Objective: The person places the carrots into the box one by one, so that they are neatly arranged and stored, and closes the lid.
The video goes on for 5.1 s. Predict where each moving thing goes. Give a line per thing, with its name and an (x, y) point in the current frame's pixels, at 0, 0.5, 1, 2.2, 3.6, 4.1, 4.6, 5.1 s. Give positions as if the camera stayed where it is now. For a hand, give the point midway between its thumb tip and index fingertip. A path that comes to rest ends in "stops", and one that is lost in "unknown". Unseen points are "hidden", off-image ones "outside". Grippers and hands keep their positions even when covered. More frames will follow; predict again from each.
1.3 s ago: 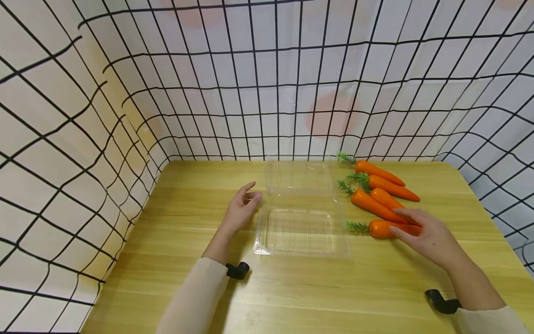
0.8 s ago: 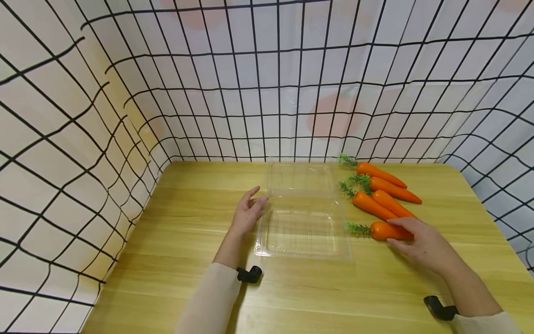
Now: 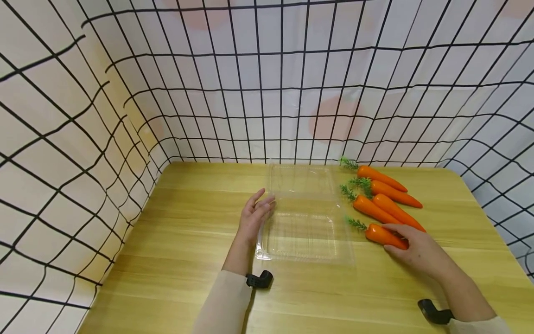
orange toy carrot: (388, 238) (385, 237) (394, 232) (375, 226) (344, 235) (334, 239) (324, 241) (314, 243)
right hand: (382, 234) (380, 233) (391, 229) (374, 225) (343, 235) (332, 238) (323, 241) (310, 243)

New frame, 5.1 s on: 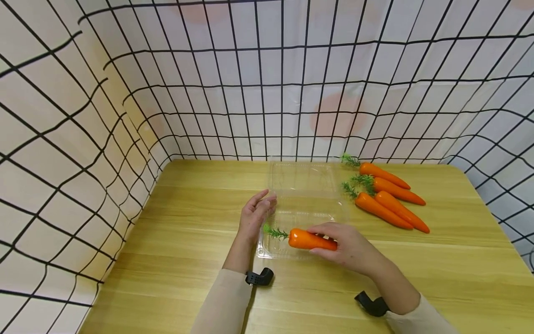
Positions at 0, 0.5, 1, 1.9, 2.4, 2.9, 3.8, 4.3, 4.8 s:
right hand: (311, 242) (303, 243) (302, 243) (303, 243) (304, 240) (339, 211) (397, 208) (387, 215) (384, 216)

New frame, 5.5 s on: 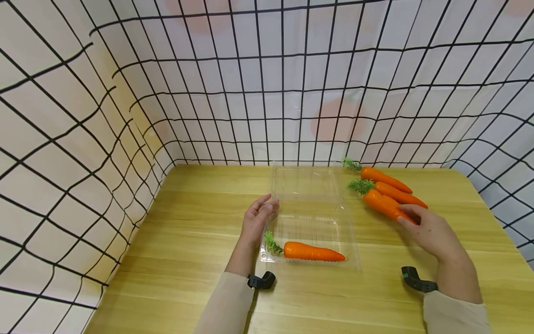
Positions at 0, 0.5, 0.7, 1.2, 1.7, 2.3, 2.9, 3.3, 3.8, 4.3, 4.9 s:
orange toy carrot: (388, 206) (388, 199) (382, 199) (367, 201) (351, 203) (334, 212) (322, 222) (314, 232) (311, 237) stops
right hand: (398, 211) (399, 203) (393, 204) (380, 204) (365, 209) (346, 215) (333, 225) (324, 233) (321, 238) (320, 238) (331, 226)

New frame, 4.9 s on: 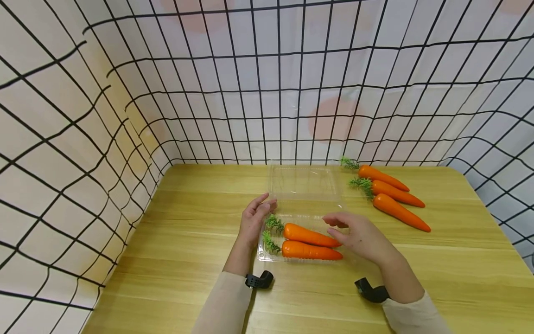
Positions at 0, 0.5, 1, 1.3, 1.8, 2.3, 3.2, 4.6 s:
orange toy carrot: (400, 212) (400, 212) (400, 212) (400, 212) (396, 209) (397, 209) (392, 202) (365, 203)
right hand: (328, 225) (352, 211) (374, 201) (388, 198) (395, 200) (395, 206) (392, 201) (364, 202)

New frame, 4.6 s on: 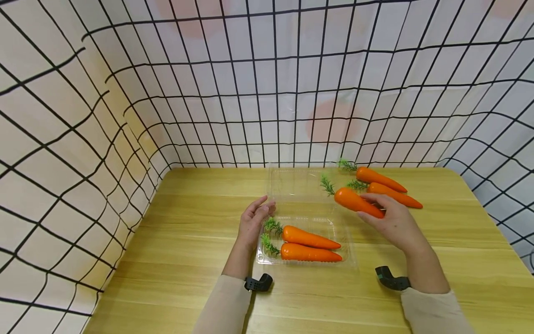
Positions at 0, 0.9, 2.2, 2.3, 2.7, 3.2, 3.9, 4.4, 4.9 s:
orange toy carrot: (361, 204) (337, 214) (311, 226) stops
right hand: (361, 203) (338, 213) (314, 227) (314, 227) (316, 226) (316, 226) (325, 219) (343, 210) (356, 203)

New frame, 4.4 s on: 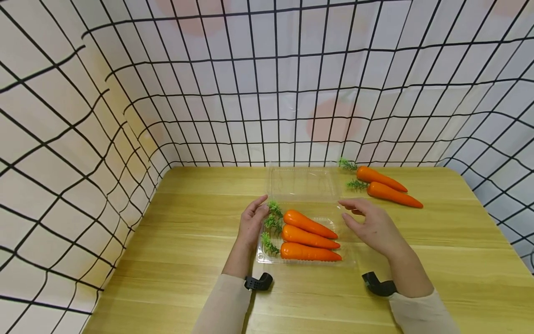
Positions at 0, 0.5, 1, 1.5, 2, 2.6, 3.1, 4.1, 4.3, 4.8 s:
orange toy carrot: (393, 195) (393, 195) (393, 195) (393, 195) (387, 192) (387, 192) (386, 193) (369, 182) (362, 185) (347, 193)
right hand: (343, 209) (357, 202) (378, 194) (393, 191) (391, 184) (393, 192) (394, 196) (373, 187) (367, 191) (353, 200)

